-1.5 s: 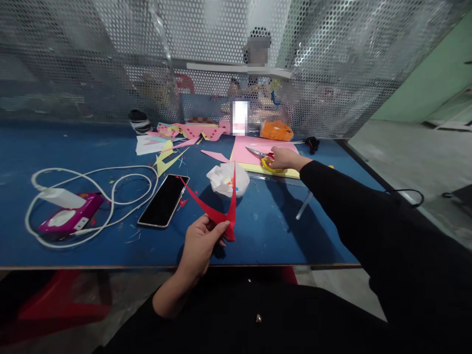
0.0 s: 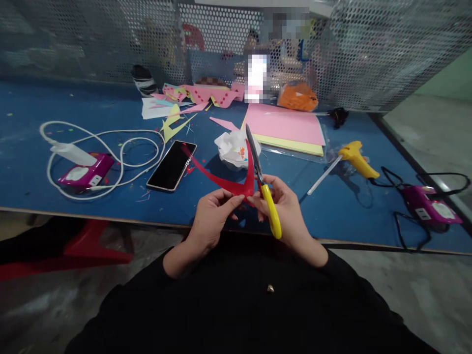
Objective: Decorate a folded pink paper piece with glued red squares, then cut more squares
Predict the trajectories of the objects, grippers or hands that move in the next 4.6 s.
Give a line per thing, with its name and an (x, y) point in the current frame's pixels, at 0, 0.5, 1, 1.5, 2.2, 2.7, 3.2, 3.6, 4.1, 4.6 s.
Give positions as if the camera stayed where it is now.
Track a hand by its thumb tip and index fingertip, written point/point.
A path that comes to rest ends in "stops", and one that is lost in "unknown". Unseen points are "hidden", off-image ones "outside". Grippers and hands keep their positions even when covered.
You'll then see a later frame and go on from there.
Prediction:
yellow and red handled scissors: (264, 187) (265, 188) (261, 189) (268, 186) (265, 189) (277, 181) (259, 182) (272, 195) (284, 222) (272, 219)
red paper piece: (239, 189) (241, 190) (238, 192) (238, 204) (245, 211) (227, 185) (233, 182) (228, 178) stops
left hand: (248, 196)/(242, 201) (248, 201)/(243, 206) (245, 200)/(243, 197) (241, 205)/(241, 202) (249, 210)/(249, 207) (237, 188)/(234, 186) (245, 194)/(239, 195) (239, 189)/(231, 193) (241, 184)/(235, 189) (241, 188)/(237, 192)
right hand: (244, 198)/(258, 181) (244, 201)/(257, 183) (243, 202)/(256, 181) (247, 200)/(258, 182) (245, 203)/(255, 185) (255, 193)/(265, 177) (240, 196)/(253, 179) (261, 208)/(264, 187) (278, 242)/(272, 221) (269, 233)/(259, 216)

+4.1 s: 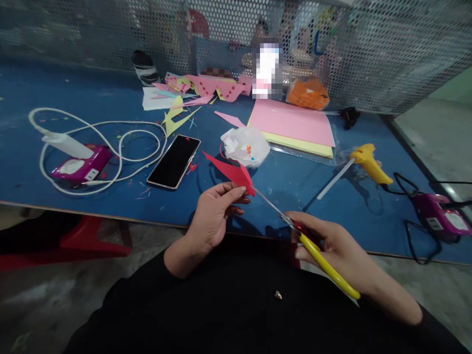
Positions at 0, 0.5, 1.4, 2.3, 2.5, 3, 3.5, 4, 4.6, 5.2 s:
yellow and red handled scissors: (296, 230) (288, 227) (292, 228) (291, 227) (292, 227) (291, 227) (295, 229) (293, 230) (292, 229) (287, 219)
left hand: (250, 186)/(242, 191) (250, 191)/(245, 194) (248, 193)/(244, 195) (250, 194)/(246, 196) (250, 194)/(245, 195) (245, 187)/(244, 195) (246, 191)/(244, 199) (250, 194)/(247, 202) (249, 193)/(247, 201) (241, 179)/(239, 187)
right hand: (287, 250)/(280, 226) (279, 241)/(267, 221) (293, 253)/(269, 222) (281, 241)/(265, 217) (282, 243)/(265, 216) (283, 242)/(267, 219) (287, 246)/(269, 224) (289, 249)/(267, 225) (283, 243)/(266, 218) (281, 236)/(266, 214)

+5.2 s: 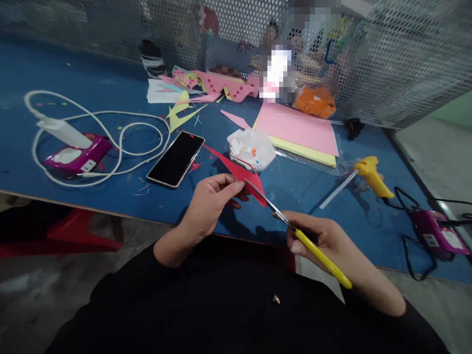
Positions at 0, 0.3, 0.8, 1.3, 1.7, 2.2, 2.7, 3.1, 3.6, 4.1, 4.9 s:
yellow and red handled scissors: (291, 227) (282, 211) (275, 201) (277, 202) (276, 202) (273, 203) (273, 204) stops
red paper piece: (244, 177) (239, 163) (235, 161) (236, 162) (235, 163) (235, 165) (236, 166) (238, 168) (239, 169) (240, 171) (241, 173)
left hand: (247, 183)/(244, 190) (241, 170)/(240, 176) (239, 169)/(238, 173) (239, 168)/(237, 174) (233, 165)/(233, 171) (236, 171)/(236, 174) (237, 171)/(235, 175) (233, 166)/(230, 172) (233, 168)/(232, 172) (234, 171)/(233, 174) (232, 166)/(231, 173)
right hand: (284, 244)/(269, 220) (275, 230)/(264, 210) (266, 211)/(252, 198) (265, 212)/(252, 199) (268, 214)/(254, 202) (263, 215)/(253, 202) (263, 213)/(251, 200) (266, 212)/(253, 202) (266, 219)/(260, 207) (265, 217)/(252, 200) (263, 219)/(254, 206)

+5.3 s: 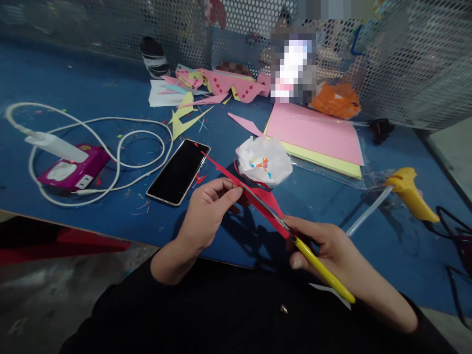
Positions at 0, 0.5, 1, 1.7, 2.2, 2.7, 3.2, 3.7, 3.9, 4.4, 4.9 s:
yellow and red handled scissors: (292, 235) (291, 235) (291, 235) (292, 236) (287, 232) (294, 235) (286, 233) (283, 233) (283, 232) (303, 225) (308, 242)
red paper piece: (252, 197) (252, 197) (253, 197) (249, 194) (245, 195) (243, 194) (242, 194) (242, 194) (242, 194) (238, 204) (225, 208)
left hand: (243, 189)/(243, 195) (243, 189)/(242, 194) (243, 188)/(242, 196) (242, 185)/(239, 195) (243, 187)/(242, 194) (240, 185)/(239, 196) (242, 188)/(239, 198) (240, 187)/(240, 197) (240, 187)/(239, 198) (242, 193)/(234, 202) (236, 197)/(237, 192)
right hand: (282, 255)/(272, 230) (281, 254)/(266, 222) (280, 252)/(266, 222) (283, 258)/(269, 226) (275, 249)/(267, 232) (294, 257)/(271, 238) (281, 256)/(261, 233) (269, 246)/(260, 233) (269, 246)/(260, 233) (288, 234)/(274, 210) (303, 268)/(278, 233)

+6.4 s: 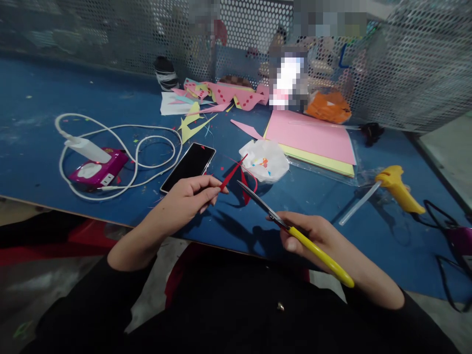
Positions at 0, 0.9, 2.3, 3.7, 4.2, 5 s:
yellow and red handled scissors: (288, 227) (282, 227) (306, 190) (290, 198) stops
red paper piece: (230, 176) (231, 183) (251, 152) (261, 152) (259, 153) (256, 149)
left hand: (224, 188)/(227, 194) (227, 187)/(226, 197) (250, 152)/(246, 163) (260, 152)/(259, 156) (259, 152)/(256, 157) (256, 148)/(255, 153)
right hand: (277, 242)/(272, 234) (271, 243)/(265, 233) (290, 197)/(279, 187) (275, 201)/(276, 203) (275, 201)/(278, 204) (270, 207)/(276, 192)

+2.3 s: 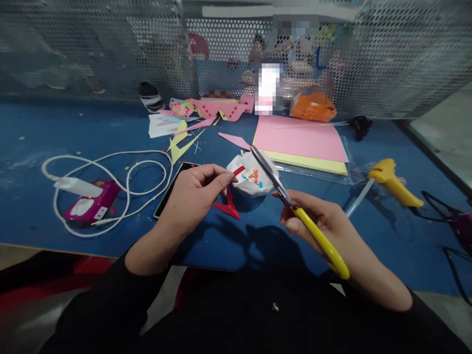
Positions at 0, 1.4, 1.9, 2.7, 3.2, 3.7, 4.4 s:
yellow and red handled scissors: (295, 207) (283, 211) stops
red paper piece: (237, 173) (249, 167) (248, 168) stops
left hand: (235, 174)/(234, 184) (248, 167)/(248, 171) (247, 167)/(245, 172) (244, 164)/(244, 169) (244, 169)/(244, 173) stops
right hand: (277, 220)/(270, 203) (269, 217)/(271, 218) (269, 216)/(273, 218) (264, 223)/(270, 205) (268, 220)/(269, 216) (270, 221)/(273, 221) (269, 217)/(273, 218)

